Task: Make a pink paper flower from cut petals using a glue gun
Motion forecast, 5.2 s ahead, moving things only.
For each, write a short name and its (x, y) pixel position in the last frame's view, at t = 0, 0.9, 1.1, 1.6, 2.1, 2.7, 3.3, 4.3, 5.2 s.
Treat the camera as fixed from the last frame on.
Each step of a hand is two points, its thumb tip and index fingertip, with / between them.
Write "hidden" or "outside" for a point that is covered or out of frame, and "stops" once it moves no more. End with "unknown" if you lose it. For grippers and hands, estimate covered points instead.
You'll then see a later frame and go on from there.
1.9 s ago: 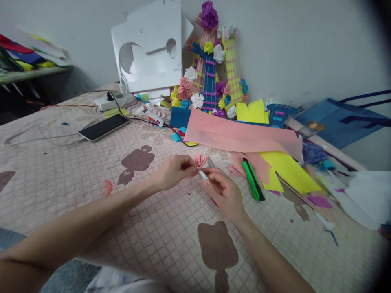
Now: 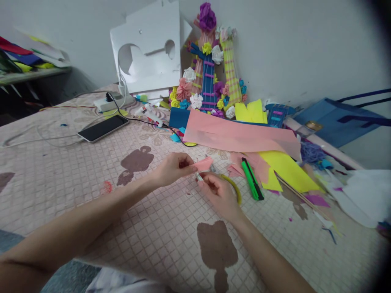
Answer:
pleated pink paper flower: (200, 166) (200, 158) (200, 152) (201, 150) (201, 149) (200, 152) (198, 156) (197, 155) (207, 162)
small white tape roll: (199, 177) hidden hidden hidden (194, 165) (194, 168) (193, 172) hidden (212, 178)
red and yellow scissors: (231, 189) (218, 186) (222, 185) (243, 195) (242, 189) (243, 190) (244, 188) (241, 191) (253, 201)
left hand: (198, 170)/(192, 171) (196, 161)/(188, 160) (197, 156)/(190, 154) (199, 153)/(193, 150) (202, 156)/(196, 151) (204, 159)/(197, 153) (203, 162)/(196, 156) (206, 160)/(198, 157) (215, 166)/(208, 167)
right hand: (201, 182)/(204, 190) (219, 191)/(227, 185) (226, 191)/(225, 180) (245, 203)/(244, 186) (241, 197)/(243, 180) (241, 195)/(243, 178) (240, 195)/(245, 175) (240, 195)/(238, 185) (203, 183)/(208, 170)

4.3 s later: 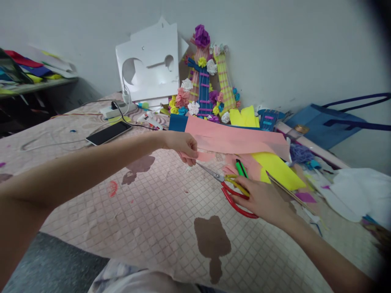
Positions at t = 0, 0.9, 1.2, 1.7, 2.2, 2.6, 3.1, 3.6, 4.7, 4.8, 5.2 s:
pleated pink paper flower: (193, 156) (201, 161) (198, 164) (193, 166) (192, 170) (191, 173) (194, 176) (197, 179) (190, 163) stops
small white tape roll: hidden (207, 176) (208, 175) (210, 173) (212, 174) (209, 174) (210, 175) (211, 175) (267, 175) stops
left hand: (201, 160)/(194, 158) (208, 165)/(202, 166) (202, 165)/(199, 167) (196, 167)/(202, 166) (195, 168)/(201, 167) (193, 173)/(199, 169) (197, 175)/(200, 174) (199, 179)/(201, 179) (193, 163)/(193, 164) (191, 164)/(190, 164) (190, 165)/(187, 168)
right hand: (231, 192)/(231, 183) (198, 180)/(203, 169) (201, 179)/(205, 169) (204, 179)/(207, 165) (207, 179)/(209, 166) (205, 179)/(208, 172) (208, 175)/(213, 173) (209, 175)/(214, 173) (273, 171)/(272, 171) (273, 171)/(272, 171) (249, 177)/(249, 178)

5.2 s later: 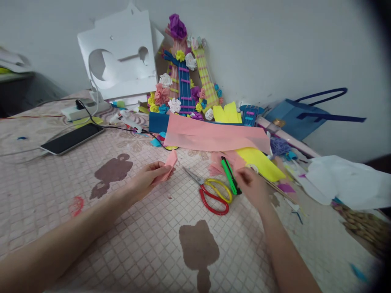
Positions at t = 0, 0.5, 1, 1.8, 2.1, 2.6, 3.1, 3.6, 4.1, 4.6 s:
pleated pink paper flower: (169, 166) (173, 172) (177, 185) (176, 185) (169, 173) (171, 174) (180, 185) (178, 183) (174, 180) (173, 176)
red and yellow scissors: (211, 190) (211, 190) (211, 190) (211, 190) (211, 190) (211, 190) (211, 190) (211, 190) (208, 190) (254, 178)
left hand: (171, 168)/(168, 172) (176, 172)/(173, 175) (180, 184)/(180, 189) (180, 187)/(178, 189) (174, 174)/(168, 178) (176, 176)/(171, 177) (183, 184)/(180, 186) (181, 182)/(175, 189) (178, 178)/(170, 183) (176, 175)/(167, 181)
right hand: (235, 175)/(235, 176) (202, 185)/(202, 184) (176, 189)/(180, 178) (192, 177)/(191, 179) (199, 189)/(203, 188) (206, 187)/(209, 186) (180, 189)/(185, 194) (201, 184)/(205, 186) (212, 193)/(212, 186) (249, 179)/(259, 177)

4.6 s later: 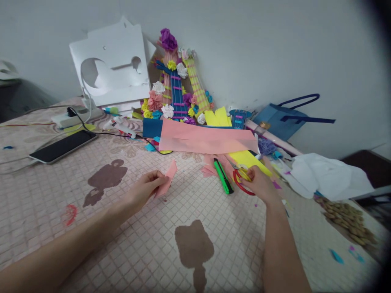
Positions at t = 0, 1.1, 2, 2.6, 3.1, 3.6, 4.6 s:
pleated pink paper flower: (167, 179) (169, 182) (165, 178) (169, 181) (170, 185) (174, 185) (175, 186)
red and yellow scissors: (243, 177) (240, 185) stops
thin wooden stick: hidden hidden (191, 167) (181, 166) stops
left hand: (170, 178)/(162, 185) (172, 182)/(164, 187) (167, 176)/(161, 183) (170, 179)/(166, 185) (172, 182)/(167, 188) (169, 178)/(170, 185) (173, 189)/(173, 188)

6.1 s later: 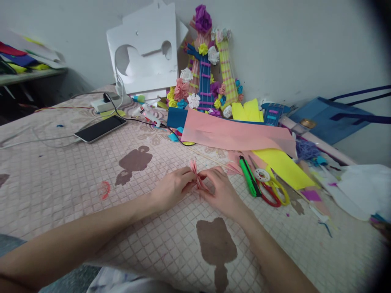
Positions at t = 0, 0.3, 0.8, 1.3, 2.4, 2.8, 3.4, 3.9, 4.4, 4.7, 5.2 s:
pleated pink paper flower: (197, 178) (196, 179) (195, 182) (194, 182) (195, 185) (196, 186) stops
left hand: (194, 183)/(196, 186) (193, 183)/(195, 186) (193, 183)/(193, 188) (188, 185)/(197, 178) (192, 183)/(191, 184) stops
right hand: (199, 190)/(197, 179) (204, 186)/(197, 179) (200, 185)/(197, 183) (201, 186)/(196, 184) (199, 186)/(197, 186) (199, 186)/(199, 192) (197, 187)/(197, 192) stops

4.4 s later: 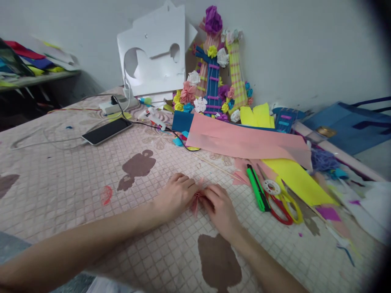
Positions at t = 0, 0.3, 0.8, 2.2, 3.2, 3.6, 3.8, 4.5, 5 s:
pleated pink paper flower: (198, 197) (198, 197) (197, 198) (197, 196) (193, 191) stops
thin wooden stick: (218, 167) (218, 167) (218, 167) (218, 167) (218, 167) (218, 167) (218, 167) (188, 184) (191, 186)
left hand: (198, 194)/(196, 195) (195, 193)/(194, 197) (196, 195)/(195, 197) (195, 193)/(193, 197) (189, 189)/(188, 193) (187, 188)/(188, 191) (186, 189)/(188, 190) stops
right hand: (202, 196)/(199, 199) (201, 197)/(199, 200) (198, 198)/(198, 200) (199, 195)/(201, 199) (208, 190)/(205, 186) (215, 165)/(212, 166) (217, 165)/(214, 166) (195, 190)/(198, 192) (197, 189)/(198, 191)

